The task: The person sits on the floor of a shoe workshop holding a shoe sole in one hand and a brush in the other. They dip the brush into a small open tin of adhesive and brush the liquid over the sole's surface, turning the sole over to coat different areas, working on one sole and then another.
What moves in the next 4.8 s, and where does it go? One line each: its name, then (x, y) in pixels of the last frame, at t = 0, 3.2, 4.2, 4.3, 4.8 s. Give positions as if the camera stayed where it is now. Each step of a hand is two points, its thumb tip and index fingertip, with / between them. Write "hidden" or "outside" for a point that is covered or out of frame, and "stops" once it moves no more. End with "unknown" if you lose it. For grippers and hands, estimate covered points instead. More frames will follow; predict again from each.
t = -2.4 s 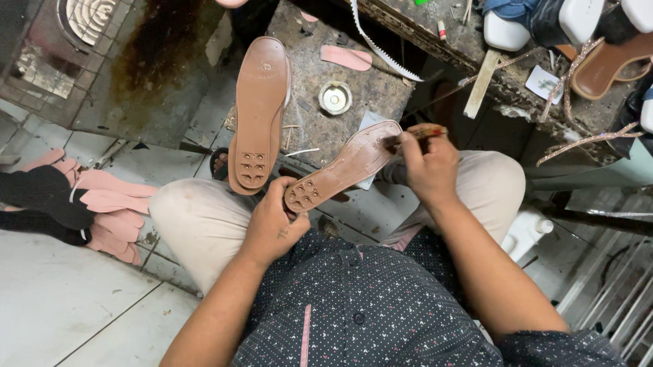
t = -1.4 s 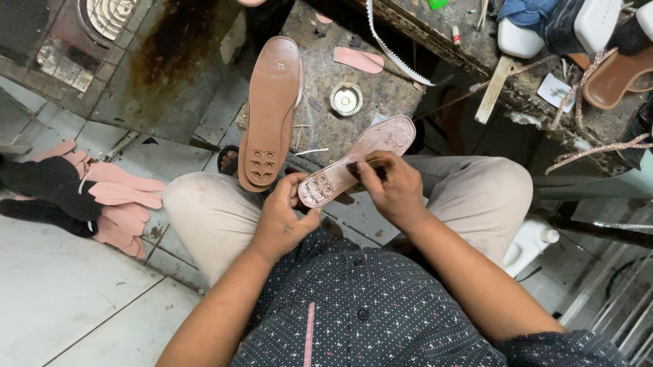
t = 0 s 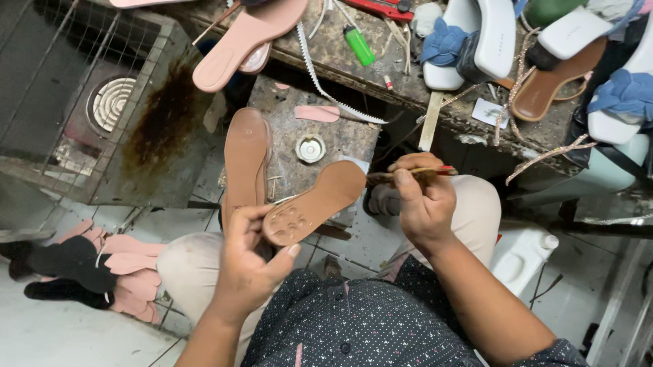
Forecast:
red-tipped wooden glue brush: (412, 174) (342, 180) stops
left hand: (296, 247)/(272, 208) (301, 206)/(287, 204) (314, 252)/(312, 246) (316, 242)/(312, 241) (325, 227)/(321, 237)
right hand: (401, 173)/(403, 165) outside (513, 219)/(516, 208) (474, 205)/(480, 196) (457, 213)/(462, 207)

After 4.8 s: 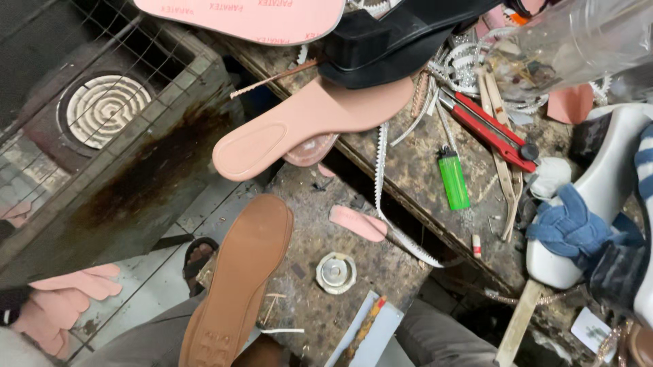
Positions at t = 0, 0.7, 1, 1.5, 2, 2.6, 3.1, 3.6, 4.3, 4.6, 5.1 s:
brown rubber shoe sole: (288, 322) (278, 335) outside outside outside outside outside outside outside (294, 366) (350, 334)
red-tipped wooden glue brush: (363, 329) (363, 329) (363, 329) (363, 329) (363, 329) (363, 329) (361, 307) (396, 322) (417, 338) (437, 347) (401, 288)
left hand: (305, 303)/(296, 312) (286, 311)/(284, 330) (245, 364)/(263, 362) outside outside/(301, 346) outside/(272, 360) outside/(186, 356) outside/(164, 338) outside/(128, 351) (185, 361)/(225, 332) outside/(285, 314)
right hand: (464, 356)/(472, 349) (456, 349)/(461, 344) (455, 353)/(461, 351) outside outside outside/(361, 332) (364, 283)/(384, 288) (388, 298)/(401, 307) (438, 315)/(424, 322) (464, 330)/(435, 322) (394, 287)/(395, 269)

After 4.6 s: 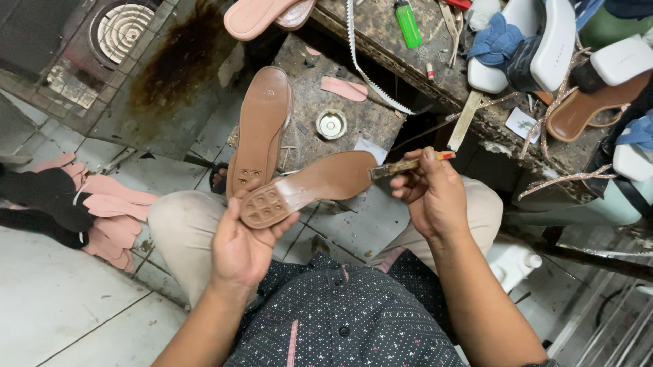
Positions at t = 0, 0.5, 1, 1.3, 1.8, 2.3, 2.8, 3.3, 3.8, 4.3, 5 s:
brown rubber shoe sole: (309, 186) (350, 171) (357, 166) (358, 165) (359, 172) (371, 170) (371, 173) (368, 174) (361, 178) (326, 206) (309, 209)
red-tipped wooden glue brush: (412, 164) (381, 127) (343, 117) (349, 113) (391, 171) (386, 197) (384, 201) (384, 203) (360, 217) (356, 123) (348, 118)
left hand: (232, 198)/(257, 181) (320, 217)/(300, 177) (324, 205)/(310, 170) (325, 205)/(310, 170) (325, 217)/(314, 178) (326, 233)/(310, 182) (326, 237)/(311, 186) (326, 240)/(312, 187) (327, 239)/(315, 185) (299, 244)/(286, 188) (275, 238)/(263, 188)
right hand: (432, 152)/(412, 157) (378, 132)/(377, 122) (337, 121)/(340, 109) (345, 115)/(348, 104) (389, 179)/(385, 167) (378, 203)/(377, 187) (372, 205)/(375, 190) (372, 206)/(378, 190) (347, 217)/(351, 203) (350, 128)/(353, 117) (345, 125)/(348, 117)

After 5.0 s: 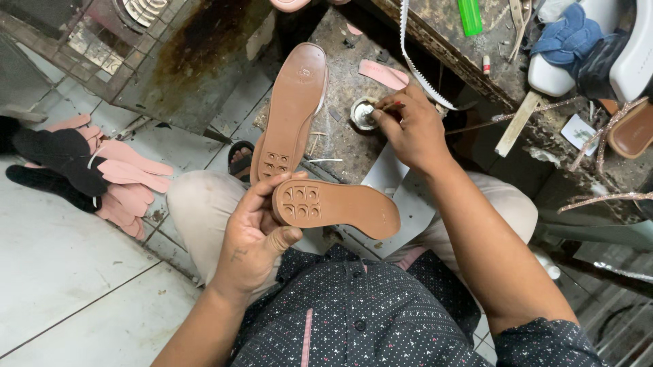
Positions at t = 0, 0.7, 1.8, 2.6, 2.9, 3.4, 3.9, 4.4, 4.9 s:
brown rubber shoe sole: (337, 205) (346, 201) (378, 196) (378, 196) (378, 199) (371, 206) (362, 214) (320, 197) (324, 197)
red-tipped wooden glue brush: (384, 109) (414, 116) (408, 221) (404, 230) (394, 239) (399, 238) (402, 210) (378, 106) (383, 114)
left hand: (299, 233)/(288, 178) (301, 228)/(296, 172) (330, 243)/(327, 179) (336, 245)/(335, 183) (339, 246)/(340, 183) (338, 244)/(343, 182) (323, 230)/(330, 173) (264, 222)/(264, 158) (268, 216)/(269, 157)
right hand: (377, 116)/(381, 108) (408, 116)/(407, 108) (386, 220)/(394, 203) (380, 224)/(390, 207) (368, 230)/(379, 214) (371, 228)/(383, 214) (384, 210)/(382, 193) (369, 113)/(378, 102) (376, 121)/(378, 110)

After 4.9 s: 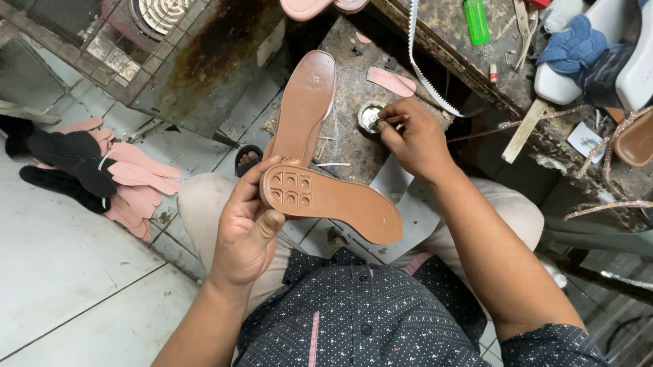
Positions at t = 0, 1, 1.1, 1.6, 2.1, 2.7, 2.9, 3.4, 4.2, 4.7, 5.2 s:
brown rubber shoe sole: (332, 200) (370, 209) (369, 210) (366, 210) (371, 207) (368, 192) (297, 216) (268, 262) (277, 263) (291, 243) (313, 261)
red-tipped wooden glue brush: (390, 120) (405, 216) (403, 217) (399, 218) (405, 223) (423, 192) (414, 182) (392, 195) (379, 211) (401, 117) (385, 118)
left hand: (277, 217)/(278, 160) (331, 219)/(348, 163) (332, 220)/(348, 163) (334, 222)/(347, 163) (328, 217)/(342, 159) (296, 161)/(315, 120) (269, 106)/(311, 102) (310, 152)/(348, 159) (311, 156)/(347, 160) (274, 141)/(312, 137) (298, 189)/(327, 165)
right hand: (382, 126)/(385, 116) (387, 224)/(387, 202) (384, 226)/(384, 204) (380, 228)/(382, 205) (383, 227)/(385, 207) (397, 198)/(402, 176) (395, 188)/(399, 166) (379, 203)/(380, 183) (360, 206)/(367, 190) (390, 121)/(397, 111) (379, 119)/(388, 113)

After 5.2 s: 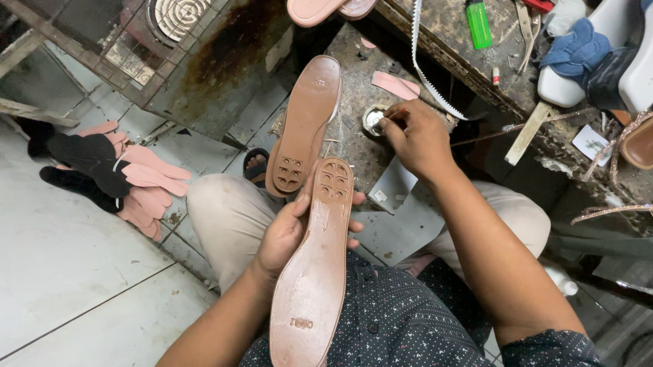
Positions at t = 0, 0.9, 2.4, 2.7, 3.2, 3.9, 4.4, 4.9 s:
brown rubber shoe sole: (316, 260) (286, 244) (294, 254) (298, 253) (292, 248) (304, 239) (319, 227) (321, 223)
red-tipped wooden glue brush: (390, 121) (420, 199) (412, 208) (394, 229) (401, 219) (361, 254) (417, 159) (391, 119)
left hand: (303, 189)/(332, 166) (326, 164)/(356, 132) (331, 182)/(364, 147) (329, 177)/(362, 144) (322, 185)/(358, 147) (331, 176)/(359, 137) (326, 170)/(363, 180) (295, 209)/(332, 196)
right hand: (384, 122)/(392, 116) (415, 211)/(415, 190) (393, 207)/(401, 188) (375, 234)/(377, 212) (384, 217)/(391, 199) (349, 253)/(347, 235) (398, 167)/(402, 154) (382, 126)/(386, 114)

